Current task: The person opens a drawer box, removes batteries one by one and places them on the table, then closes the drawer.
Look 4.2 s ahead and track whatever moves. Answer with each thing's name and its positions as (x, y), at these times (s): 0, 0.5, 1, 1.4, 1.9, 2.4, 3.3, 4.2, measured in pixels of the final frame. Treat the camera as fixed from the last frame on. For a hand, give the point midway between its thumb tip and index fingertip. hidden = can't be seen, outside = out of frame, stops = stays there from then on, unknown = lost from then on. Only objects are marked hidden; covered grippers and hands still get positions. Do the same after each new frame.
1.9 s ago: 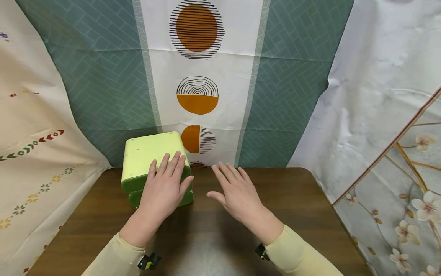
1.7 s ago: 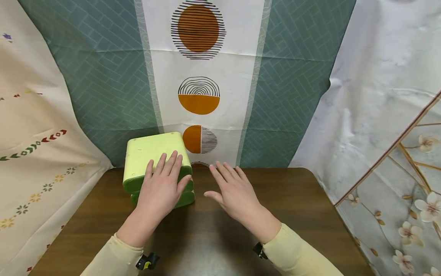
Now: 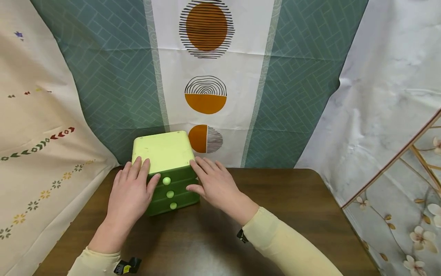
green drawer box: (165, 168) (164, 168) (164, 168) (168, 168) (180, 167) (189, 167) (208, 167) (221, 167)
green drawer with round knob: (167, 178) (166, 178) (166, 178) (170, 178) (180, 177) (189, 177) (207, 176) (220, 176)
left hand: (150, 170) (141, 171) (141, 171) (145, 170) (156, 168) (165, 168) (184, 166) (199, 164)

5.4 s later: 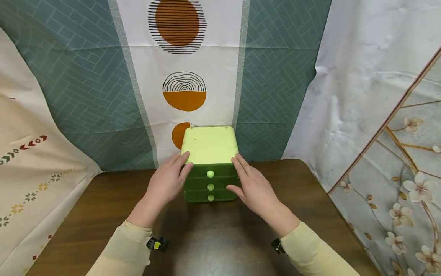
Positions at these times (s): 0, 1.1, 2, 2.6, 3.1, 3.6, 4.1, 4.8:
left hand: (188, 159) (187, 139) (187, 139) unknown
right hand: (228, 173) (227, 173) (226, 173) (223, 171) (217, 177) (210, 179) (206, 181) (203, 180)

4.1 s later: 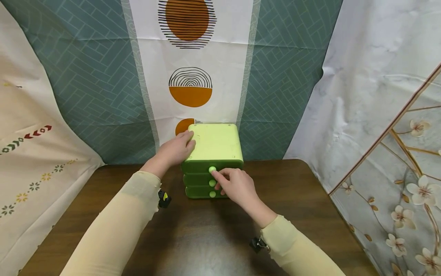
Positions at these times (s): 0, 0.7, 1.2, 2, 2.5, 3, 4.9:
green drawer with round knob: (213, 167) (212, 166) (212, 168) (213, 172) (212, 174) (213, 176) (212, 182)
right hand: (210, 178) (208, 176) (208, 178) (207, 187) (208, 191) (208, 194) (208, 209)

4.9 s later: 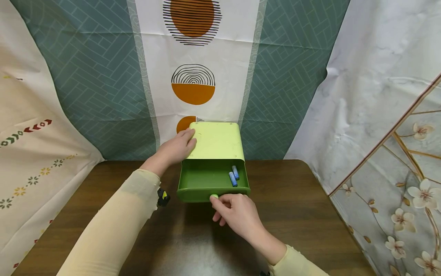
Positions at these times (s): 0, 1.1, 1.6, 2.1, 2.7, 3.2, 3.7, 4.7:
right hand: (209, 207) (210, 215) (210, 216) (210, 217) (217, 214) (221, 206) (232, 186) (234, 178)

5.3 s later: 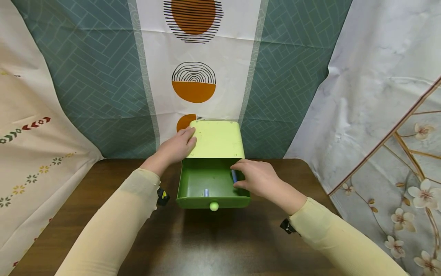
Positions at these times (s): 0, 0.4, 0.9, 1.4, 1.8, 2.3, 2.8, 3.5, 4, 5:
blue battery: (234, 177) (234, 177) (235, 177) (234, 177) (234, 177) (234, 177) (240, 175) (251, 170) (262, 168) (268, 173)
right hand: (231, 179) (231, 180) (231, 181) (232, 181) (231, 180) (231, 180) (237, 179) (248, 171) (259, 169) (265, 174)

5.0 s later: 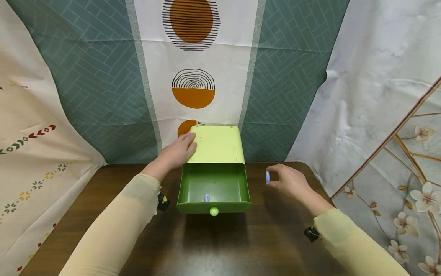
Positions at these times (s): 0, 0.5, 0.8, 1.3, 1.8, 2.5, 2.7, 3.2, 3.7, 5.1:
blue battery: (268, 176) (266, 177) (265, 179) (262, 184) stops
right hand: (265, 178) (264, 177) (262, 180) (260, 184) (258, 186) (257, 188) (257, 188) (257, 188) (259, 187) (262, 177)

